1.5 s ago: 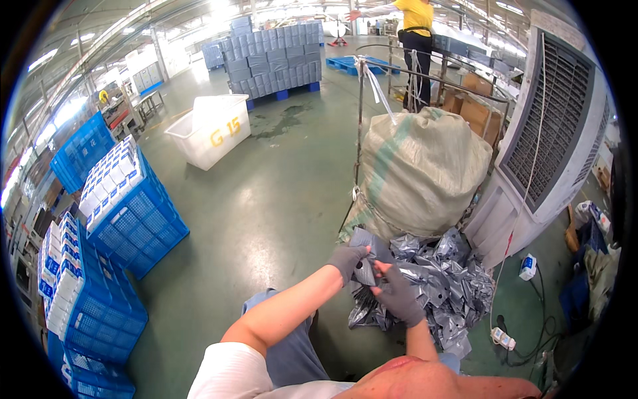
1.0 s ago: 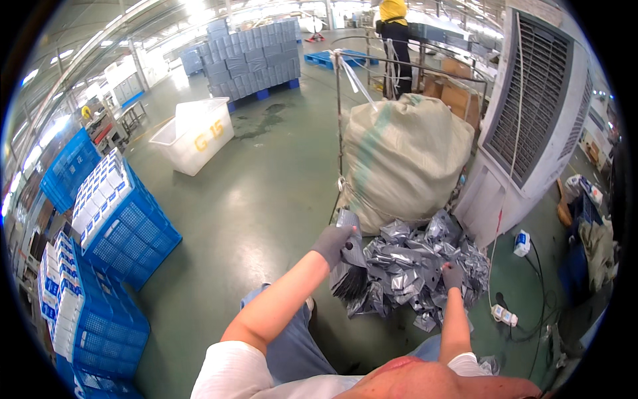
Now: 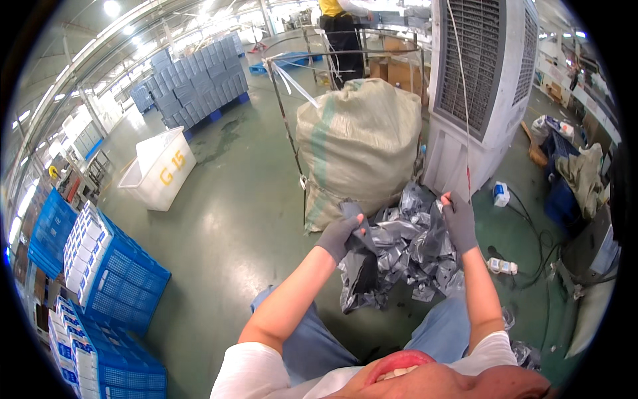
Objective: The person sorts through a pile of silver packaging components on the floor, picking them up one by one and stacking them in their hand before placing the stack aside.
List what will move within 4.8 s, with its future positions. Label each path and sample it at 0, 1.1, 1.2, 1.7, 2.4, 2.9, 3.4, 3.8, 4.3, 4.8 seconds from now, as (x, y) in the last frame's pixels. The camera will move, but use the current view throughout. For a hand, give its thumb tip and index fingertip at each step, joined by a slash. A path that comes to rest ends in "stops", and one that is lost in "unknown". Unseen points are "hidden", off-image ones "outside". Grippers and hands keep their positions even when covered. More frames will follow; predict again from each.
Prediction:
stack of flat silver bags: (359, 249) (372, 246) (376, 245) (383, 257) (377, 254) (375, 236) (364, 237) (343, 247) (289, 231) (277, 248)
silver plastic bag: (433, 234) (413, 231) (410, 236) (395, 242) (359, 234) (348, 255) (325, 266) hidden hidden hidden
silver plastic bag: hidden hidden hidden hidden hidden hidden hidden hidden (365, 280) (366, 264)
left hand: (359, 215)/(358, 218) (364, 217)/(370, 221) (368, 215)/(376, 222) (382, 227)/(383, 231) (342, 191)/(347, 197) (336, 209)/(329, 214) (313, 216)/(305, 220) (319, 204)/(316, 214) (243, 192)/(253, 192) (250, 227)/(254, 229)
right hand: (445, 198)/(447, 196) (413, 206)/(410, 191) (409, 212)/(404, 196) (408, 242)/(400, 228) (397, 280)/(394, 273) (406, 276)/(386, 278) (373, 293)/(364, 296) (413, 272)/(411, 269) (375, 297)/(378, 292) (383, 265)/(383, 258)

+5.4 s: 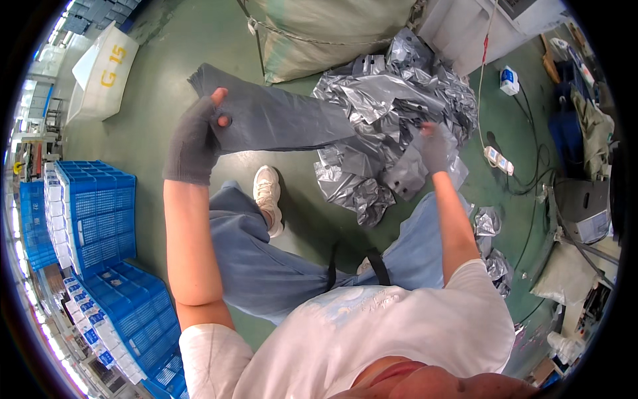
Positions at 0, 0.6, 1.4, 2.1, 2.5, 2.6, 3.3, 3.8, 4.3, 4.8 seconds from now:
stack of flat silver bags: (271, 115) (213, 161) (250, 127) (302, 136) (322, 105) (326, 100) (280, 95) (282, 104) (262, 123) (251, 140)
silver plastic bag: (411, 168) (393, 182) (287, 112) (321, 110) (321, 80) (328, 76) (246, 96) (246, 102) hidden hidden
silver plastic bag: hidden hidden hidden hidden hidden hidden hidden hidden (368, 158) (378, 130)
left hand: (213, 91)/(224, 89) (154, 131)/(159, 142) (260, 102)/(267, 113) (305, 80)/(307, 75) (249, 33)/(258, 31) (240, 16)/(256, 10) (116, 42)/(143, 21) (118, 47)/(141, 22) (170, 102)/(179, 98) (224, 112)/(232, 111)
right hand: (425, 139)/(427, 133) (400, 188)/(398, 185) (274, 143)/(264, 124) (340, 115)/(337, 92) (360, 113)/(359, 109) (366, 107)/(363, 106) (325, 128)/(326, 123) (346, 123)/(340, 118) (385, 162)/(388, 167) (406, 124)/(411, 122)

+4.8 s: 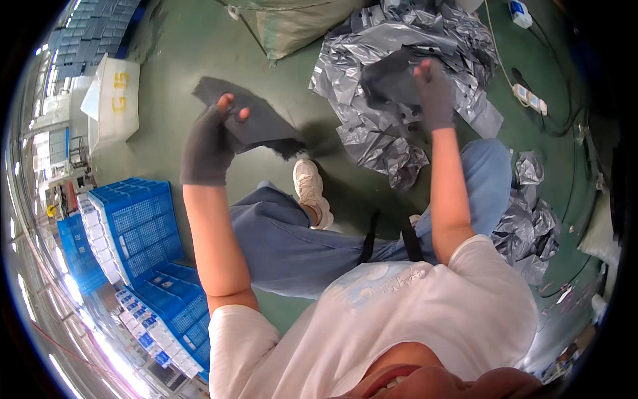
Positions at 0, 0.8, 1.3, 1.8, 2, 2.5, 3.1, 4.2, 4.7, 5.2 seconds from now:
stack of flat silver bags: (251, 120) (297, 117) (239, 145) (274, 111) (293, 73) (249, 118) (232, 94) (355, 95) (345, 102) (340, 97)
silver plastic bag: (391, 82) (346, 85) hidden hidden hidden hidden hidden hidden hidden hidden
silver plastic bag: hidden hidden (412, 125) (333, 50) (326, 99) (279, 121) hidden hidden hidden hidden
silver plastic bag: hidden hidden hidden hidden hidden hidden (407, 48) (400, 111) (419, 109) (354, 101)
left hand: (216, 100)/(226, 98) (294, 85)/(306, 89) (164, 131)/(178, 117) (229, 106)/(244, 105) (258, 80)/(283, 82) (238, 121)/(238, 115) (215, 71)/(228, 75) (358, 68)/(362, 72) (353, 84)/(359, 87) (336, 93)/(351, 85)
right hand: (418, 70)/(424, 67) (307, 143)/(310, 106) (421, 110)/(436, 105) (350, 76)/(343, 66) (306, 110)/(313, 118) (332, 103)/(336, 91) (418, 37)/(429, 39) (401, 137)/(412, 129) (437, 121)/(436, 108) (371, 110)/(368, 106)

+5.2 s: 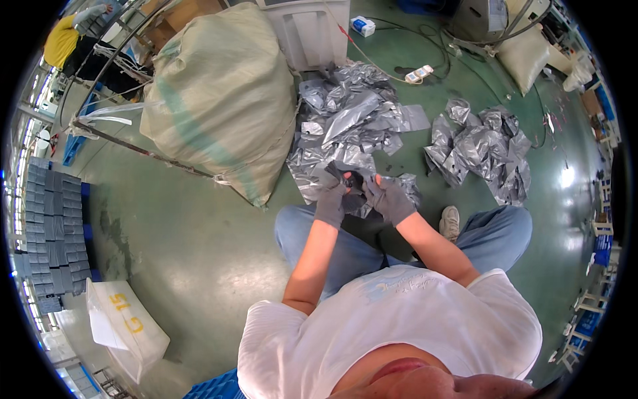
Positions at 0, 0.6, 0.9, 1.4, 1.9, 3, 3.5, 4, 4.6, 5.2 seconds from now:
stack of flat silver bags: (349, 188) (340, 201) (351, 194) (316, 205) (287, 210) (328, 186) (282, 237) (266, 248) (285, 217) (297, 203)
silver plastic bag: (361, 182) (346, 185) (358, 181) (316, 205) hidden hidden hidden hidden hidden hidden
crumpled silver bag: (404, 189) (404, 189) (404, 189) (388, 198) (447, 122) (436, 117) hidden hidden hidden hidden
silver plastic bag: hidden hidden hidden (348, 177) (348, 177) (330, 193) (279, 251) hidden hidden hidden
silver plastic bag: hidden hidden hidden hidden hidden hidden (350, 183) (367, 184) (347, 154) (308, 183)
left hand: (345, 187)/(348, 175) (338, 197)/(340, 183) (345, 191)/(351, 188) (287, 218)/(286, 213) (277, 220)/(272, 213) (297, 208)/(299, 208) (256, 269)/(257, 265) (243, 263)/(241, 261) (270, 216)/(273, 214) (290, 199)/(296, 185)
right hand: (376, 177)/(371, 177) (366, 188)/(359, 187) (358, 200)/(357, 198) (398, 201)/(408, 184) (447, 135)/(452, 123) (329, 226)/(324, 214) (358, 182)/(375, 163) (379, 181)/(383, 168) (359, 143)/(355, 142) (331, 171)/(327, 173)

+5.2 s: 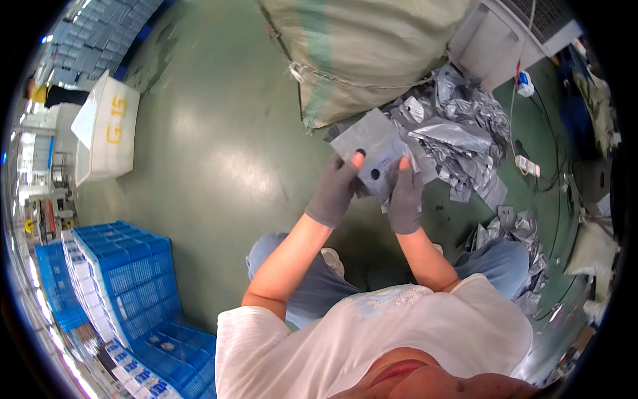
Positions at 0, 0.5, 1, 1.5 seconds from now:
stack of flat silver bags: (351, 160) (323, 158) (303, 163) (342, 174)
silver plastic bag: (377, 152) (323, 156) hidden hidden
silver plastic bag: (397, 188) (398, 187) (404, 190) (416, 166)
left hand: (349, 150)/(365, 141) (291, 155)/(290, 143) (281, 156)/(285, 147) (338, 163)/(342, 163)
right hand: (406, 162)/(399, 158) (397, 208)/(400, 196) (414, 209)/(409, 196) (428, 158)/(430, 166)

